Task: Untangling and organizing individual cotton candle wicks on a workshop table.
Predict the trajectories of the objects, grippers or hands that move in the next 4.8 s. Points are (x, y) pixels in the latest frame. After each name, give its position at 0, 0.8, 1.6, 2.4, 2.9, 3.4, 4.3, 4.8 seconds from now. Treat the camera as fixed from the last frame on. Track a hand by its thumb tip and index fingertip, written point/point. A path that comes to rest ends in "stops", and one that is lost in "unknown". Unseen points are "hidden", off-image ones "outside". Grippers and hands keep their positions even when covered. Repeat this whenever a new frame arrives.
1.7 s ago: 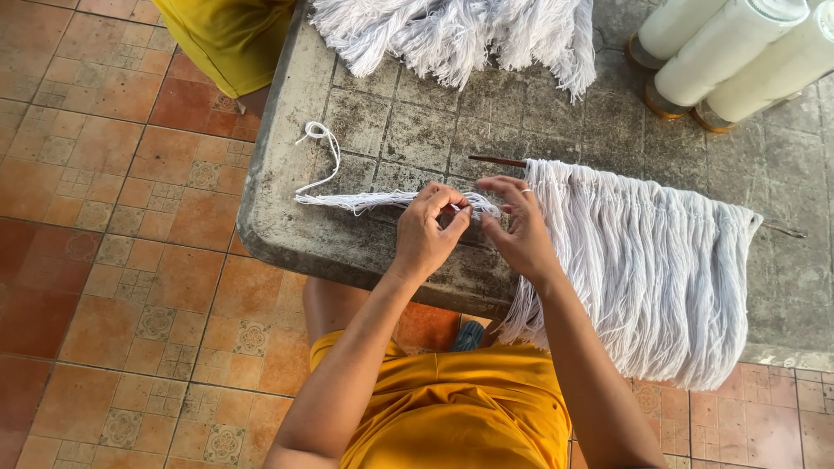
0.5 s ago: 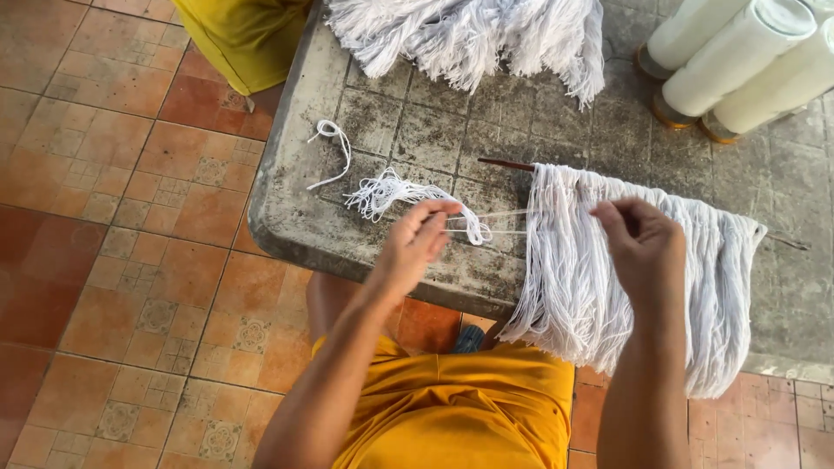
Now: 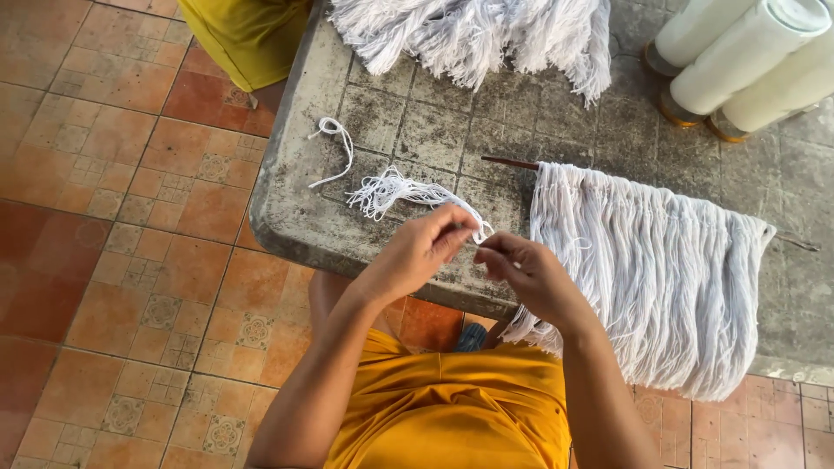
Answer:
single white cotton wick: (474, 244) (494, 245) (510, 254) (507, 254) (493, 255) (489, 259) (474, 266) (517, 256)
left hand: (463, 234)/(468, 226) (496, 249)/(495, 255) (501, 275)/(500, 275) (478, 264)/(480, 273) (457, 256)/(461, 260) (488, 283)/(495, 277) (504, 251)/(507, 245) (516, 259)/(508, 256)
right hand: (484, 256)/(476, 264) (507, 255)/(499, 241) (526, 238)/(505, 236) (581, 238)/(562, 230) (498, 268)/(504, 235) (484, 255)/(473, 244) (506, 262)/(510, 259) (510, 253)/(515, 251)

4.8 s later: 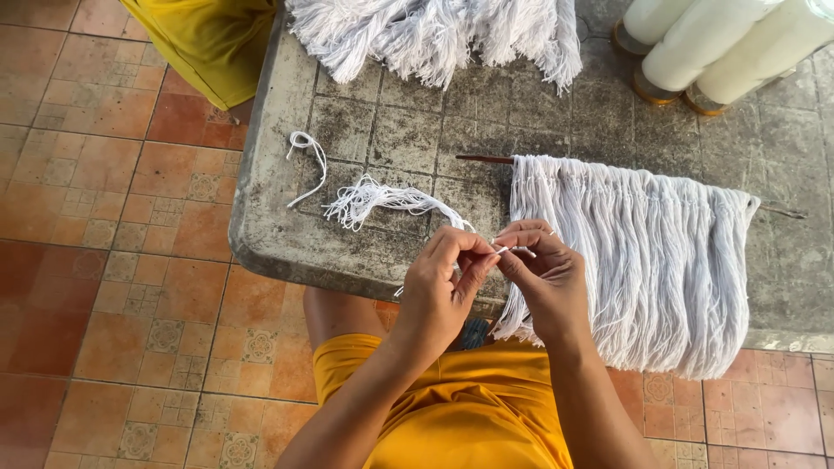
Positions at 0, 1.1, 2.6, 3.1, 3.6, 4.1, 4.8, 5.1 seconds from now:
small loose bundle of white wicks: (388, 198) (388, 198) (388, 198) (388, 198) (385, 196) (385, 195) (382, 173) (382, 173)
single white cotton wick: (498, 253) (483, 254) (491, 265) (502, 297) (480, 287) (481, 286) hidden hidden
single white cotton wick: hidden hidden hidden hidden hidden (469, 221) (463, 286) (508, 232)
left hand: (495, 257)/(487, 255) (465, 237)/(471, 247) (487, 267)/(485, 248) (470, 309)/(454, 321) (449, 219)/(459, 216) (450, 220)/(455, 216) (478, 221)/(502, 210) (423, 241)/(441, 222)
right hand: (491, 251)/(497, 248) (509, 248)/(492, 257) (517, 250)/(498, 263) (631, 213)/(610, 226) (471, 228)/(476, 222) (483, 229)/(483, 227) (530, 284)/(530, 275) (600, 230)/(602, 228)

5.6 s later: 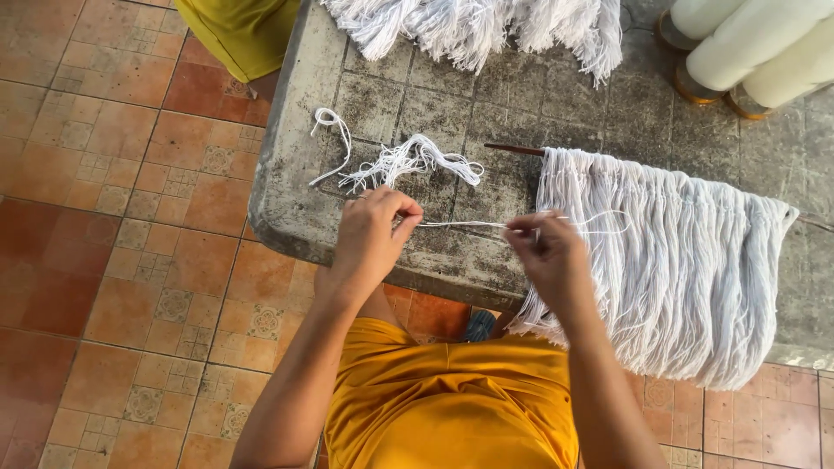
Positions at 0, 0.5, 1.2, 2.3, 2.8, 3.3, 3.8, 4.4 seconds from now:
single white cotton wick: (489, 224) (512, 225) (510, 223) (500, 248) (478, 242) (455, 259) (507, 233) (503, 242)
left hand: (418, 219)/(417, 217) (422, 221)/(415, 223) (407, 232)/(400, 231) (439, 215)/(443, 217) (470, 266)/(473, 265) (493, 242)/(503, 230) (505, 242)/(497, 241) (497, 232)/(494, 233)
right hand: (509, 236)/(510, 231) (451, 227)/(459, 225) (441, 235)/(449, 225) (599, 204)/(577, 229) (467, 230)/(465, 223) (496, 247)/(503, 239) (498, 230)/(508, 225) (514, 230)/(510, 239)

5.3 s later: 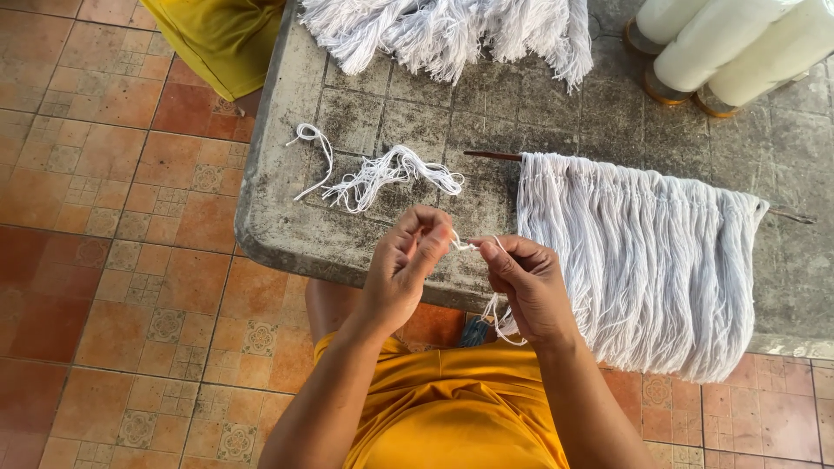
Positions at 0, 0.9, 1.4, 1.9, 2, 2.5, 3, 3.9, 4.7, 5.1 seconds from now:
single white cotton wick: (469, 246) (486, 233) (478, 251) (466, 249) (467, 243) (473, 236) (471, 243) (502, 251) hidden hidden
single white cotton wick: hidden hidden hidden hidden hidden hidden hidden hidden (454, 181) (493, 258)
left hand: (444, 237)/(452, 248) (488, 252)/(477, 245) (463, 247)/(463, 253) (440, 233)/(442, 238) (443, 236)/(445, 241) (468, 247)/(470, 251) (443, 243)/(443, 269) (422, 284)/(420, 309) (445, 212)/(441, 160) (442, 200)/(434, 161)
right hand: (490, 245)/(483, 253) (483, 233)/(466, 224) (470, 248)/(478, 247) (466, 257)/(476, 260) (470, 254)/(479, 255) (496, 244)/(493, 240) (506, 227)/(506, 247) (602, 212)/(602, 196) (458, 177)/(462, 180) (629, 345)/(629, 333)

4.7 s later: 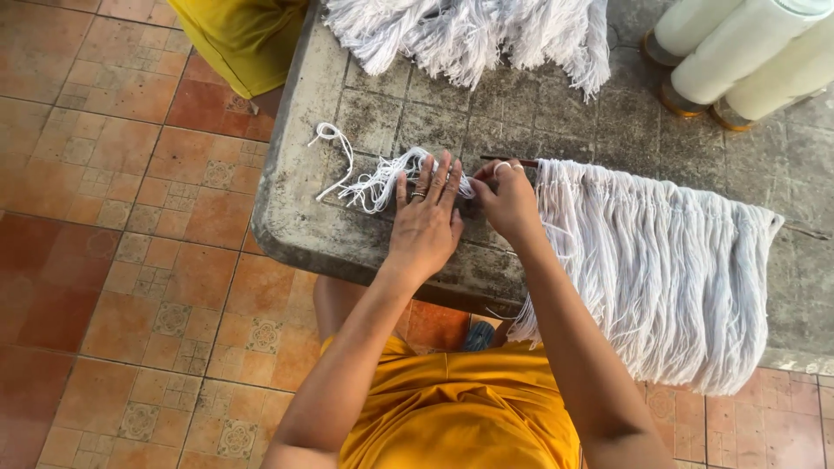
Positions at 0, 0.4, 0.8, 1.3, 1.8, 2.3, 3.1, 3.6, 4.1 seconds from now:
single white cotton wick: (469, 184) (515, 260) (524, 236) (482, 231) (501, 232) (504, 231) (508, 222) (490, 213) (473, 246)
left hand: (459, 214)/(458, 163) (457, 203)/(451, 163) (487, 253)/(514, 225) (398, 232)/(398, 227) (407, 234)/(398, 237) (409, 246)/(398, 245) (406, 238)/(413, 238) (457, 214)/(450, 215) (463, 269)/(462, 250)
right hand: (473, 180)/(477, 183) (650, 351)/(653, 338) (579, 209)/(591, 200) (531, 229)/(554, 249) (428, 237)/(434, 232) (425, 238)/(435, 232) (538, 223)/(551, 221) (495, 237)/(499, 226) (474, 239)/(465, 233)

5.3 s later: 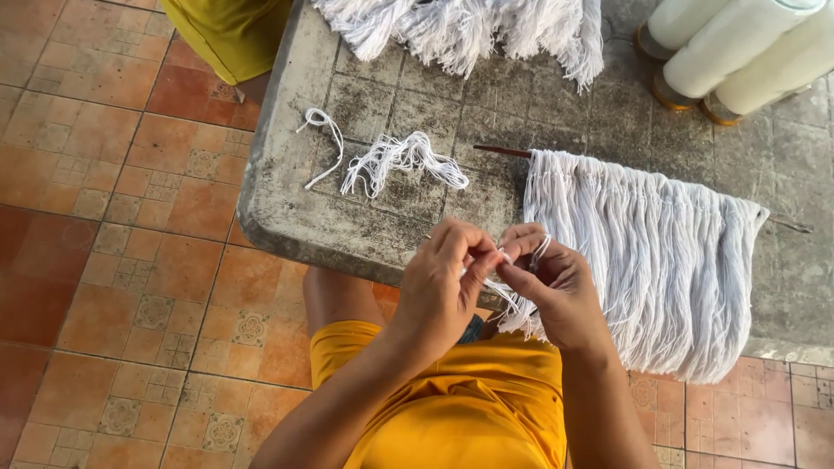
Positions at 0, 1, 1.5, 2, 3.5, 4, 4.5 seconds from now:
single white cotton wick: (502, 258) (484, 263) (484, 260) (481, 258) (486, 259) (485, 266) (505, 256)
left hand: (498, 255)/(490, 260) (478, 251)/(475, 259) (469, 247)/(467, 257) (467, 247)/(465, 261) (473, 252)/(478, 260) (470, 260)/(471, 276) (494, 265)/(492, 269)
right hand: (496, 266)/(504, 260) (501, 258)/(494, 267) (492, 265)/(488, 270) (489, 260)/(487, 262) (499, 254)/(494, 276) (491, 278)/(500, 278) (493, 246)/(498, 246)

